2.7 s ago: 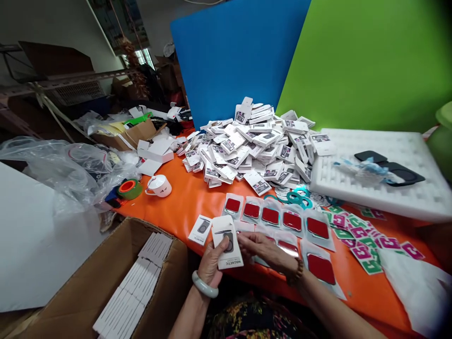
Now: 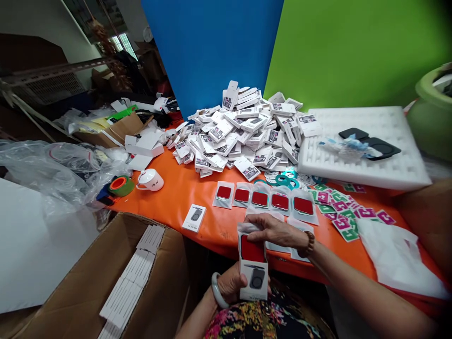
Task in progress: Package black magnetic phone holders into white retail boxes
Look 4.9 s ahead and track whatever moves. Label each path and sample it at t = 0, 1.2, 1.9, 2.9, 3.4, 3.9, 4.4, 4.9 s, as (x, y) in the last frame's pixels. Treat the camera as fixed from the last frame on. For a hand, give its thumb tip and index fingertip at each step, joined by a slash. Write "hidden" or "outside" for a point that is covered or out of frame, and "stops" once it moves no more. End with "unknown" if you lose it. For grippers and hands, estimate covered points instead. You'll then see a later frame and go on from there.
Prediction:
white retail box: (254, 279) (254, 279) (255, 276) (258, 283) (259, 277) (260, 281) (258, 281) (252, 254)
left hand: (243, 280)/(267, 271) (261, 288)/(260, 271) (247, 262)/(246, 253) (251, 267)/(252, 266) (254, 257)/(252, 256) (253, 263)/(253, 262) (252, 263)/(252, 263) (250, 256)/(245, 237)
right hand: (247, 238)/(249, 235) (251, 268)/(247, 265) (261, 250)/(263, 253) (260, 268)/(255, 267) (259, 255)/(257, 255) (261, 263)/(259, 265) (256, 255)/(260, 264) (255, 242)/(253, 239)

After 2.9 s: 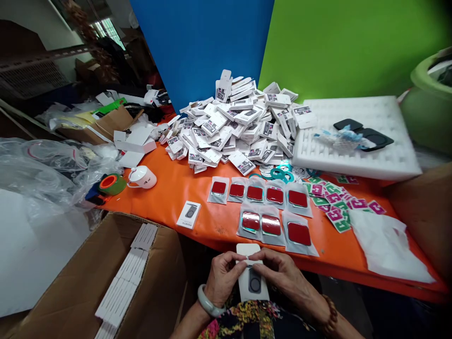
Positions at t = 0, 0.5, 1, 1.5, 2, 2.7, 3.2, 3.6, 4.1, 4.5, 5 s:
white retail box: (253, 278) (253, 272) (254, 276) (253, 275) (247, 250) (188, 211) stops
white retail box: (242, 163) (242, 163) (242, 163) (242, 163) (242, 163) (238, 160) (221, 202) (205, 233) (206, 243) (210, 247) (240, 261)
bagged phone holder with red backing: (219, 188) (219, 188) (219, 188) (219, 188) (219, 188) (219, 188) (219, 188) (219, 188) (217, 187) (218, 188) (239, 218)
left hand: (246, 262)/(247, 261) (249, 252)/(247, 251) (248, 258)/(248, 256) (247, 259)/(247, 258) (245, 252)/(240, 232) (193, 214)/(186, 203) (210, 209)/(215, 205) (208, 226)/(211, 217) (203, 230)/(215, 229) (202, 236)/(223, 233) (225, 254)/(253, 252)
right hand: (254, 263)/(250, 262) (254, 251)/(252, 250) (255, 258)/(253, 259) (251, 250)/(255, 259) (250, 237)/(248, 235) (241, 170)/(243, 161) unknown

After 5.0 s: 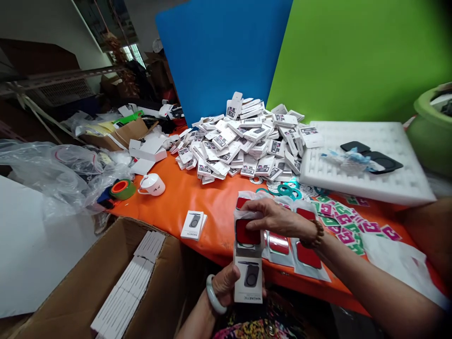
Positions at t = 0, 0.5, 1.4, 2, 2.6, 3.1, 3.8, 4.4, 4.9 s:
white retail box: (249, 277) (252, 277) (257, 288) (258, 292) (257, 295) (256, 296) (242, 253) (196, 220) (194, 221)
bagged phone holder with red backing: (248, 232) (249, 243) hidden hidden hidden hidden hidden hidden hidden
left hand: (234, 268)/(261, 270) (232, 263)/(265, 272) (247, 268)/(248, 265) (251, 267)/(251, 277) (252, 278)/(252, 277) (250, 270)/(248, 273) (252, 265)/(236, 233) (201, 220)/(193, 209) (205, 223)/(198, 211)
right hand: (246, 228)/(240, 221) (248, 240)/(244, 234) (254, 260)/(258, 271) (259, 270)/(263, 280) (261, 278)/(257, 279) (253, 264)/(257, 275) (246, 239)/(247, 241) (225, 173)/(226, 173) (237, 179)/(236, 179)

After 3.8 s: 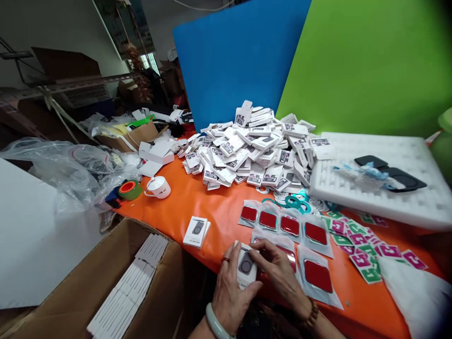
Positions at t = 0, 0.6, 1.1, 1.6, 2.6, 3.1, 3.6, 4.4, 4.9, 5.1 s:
white retail box: (246, 266) (200, 226) (199, 228) stops
white retail box: hidden hidden (235, 189) (258, 298) (235, 273) (232, 275) (238, 278) (252, 295) (259, 305) (263, 306)
bagged phone holder with red backing: (262, 245) (262, 245) (262, 245) (262, 245) (261, 250) (258, 247) (261, 240) (254, 260) hidden hidden
left hand: (256, 280)/(241, 244) (205, 227)/(198, 214) (209, 230)/(203, 217) (260, 310)/(275, 285) (229, 263)/(246, 272) (225, 265)/(242, 271) (225, 262)/(248, 274) (232, 279)/(265, 285) (252, 295)/(266, 291) (259, 293)/(259, 283)
right hand: (250, 251)/(251, 254) (231, 180)/(233, 180) (243, 187)/(243, 187) (267, 267)/(255, 265) (267, 231)/(266, 236) (256, 230)/(260, 232) (265, 234)/(257, 224) (255, 256)/(249, 246) (260, 296)/(250, 279) (263, 295)/(256, 287)

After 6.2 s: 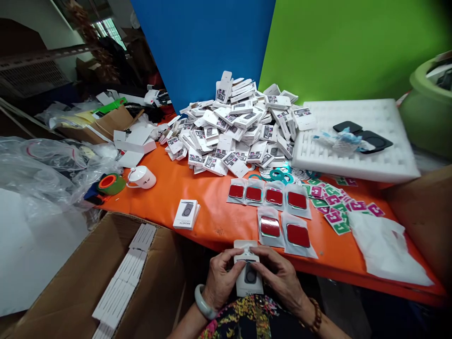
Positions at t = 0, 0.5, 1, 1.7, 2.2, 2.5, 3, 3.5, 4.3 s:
white retail box: (249, 271) (248, 272) (248, 277) (247, 276) (194, 210) (185, 205) (181, 208) stops
white retail box: (235, 164) (235, 164) (235, 164) (235, 164) (235, 164) (233, 163) (226, 194) (249, 256) (239, 249)
left hand: (243, 261)/(244, 253) (241, 251)/(240, 249) (242, 257)/(242, 258) (240, 261)/(242, 255) (201, 215)/(191, 197) (190, 208)/(182, 196) (219, 225)/(206, 198) (255, 264)/(260, 257) (225, 233)/(247, 244)
right hand: (254, 263)/(251, 252) (251, 254)/(250, 251) (249, 257)/(248, 261) (248, 258)/(244, 258) (222, 191)/(222, 184) (232, 171)/(238, 156) (231, 201)/(230, 190) unknown

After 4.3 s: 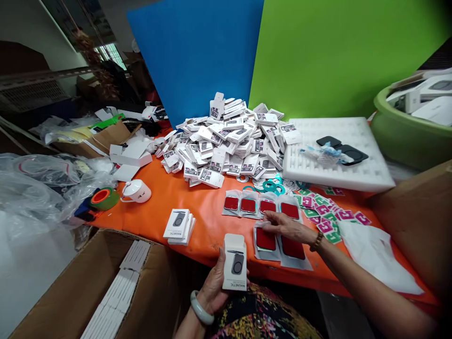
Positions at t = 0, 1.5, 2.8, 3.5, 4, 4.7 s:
white retail box: (235, 264) (241, 261) (268, 295) (269, 296) (270, 300) (269, 301)
bagged phone holder with red backing: (266, 239) (240, 240) hidden hidden hidden hidden
left hand: (221, 247)/(243, 259) (226, 244)/(247, 245) (261, 269)/(262, 276) (261, 266)/(257, 262) (266, 277)/(265, 275) (266, 281)/(264, 278)
right hand: (262, 226)/(268, 226) (248, 245)/(242, 244) (273, 277)/(271, 278) (273, 271)/(272, 262) (275, 284)/(270, 280) (272, 287)/(265, 281)

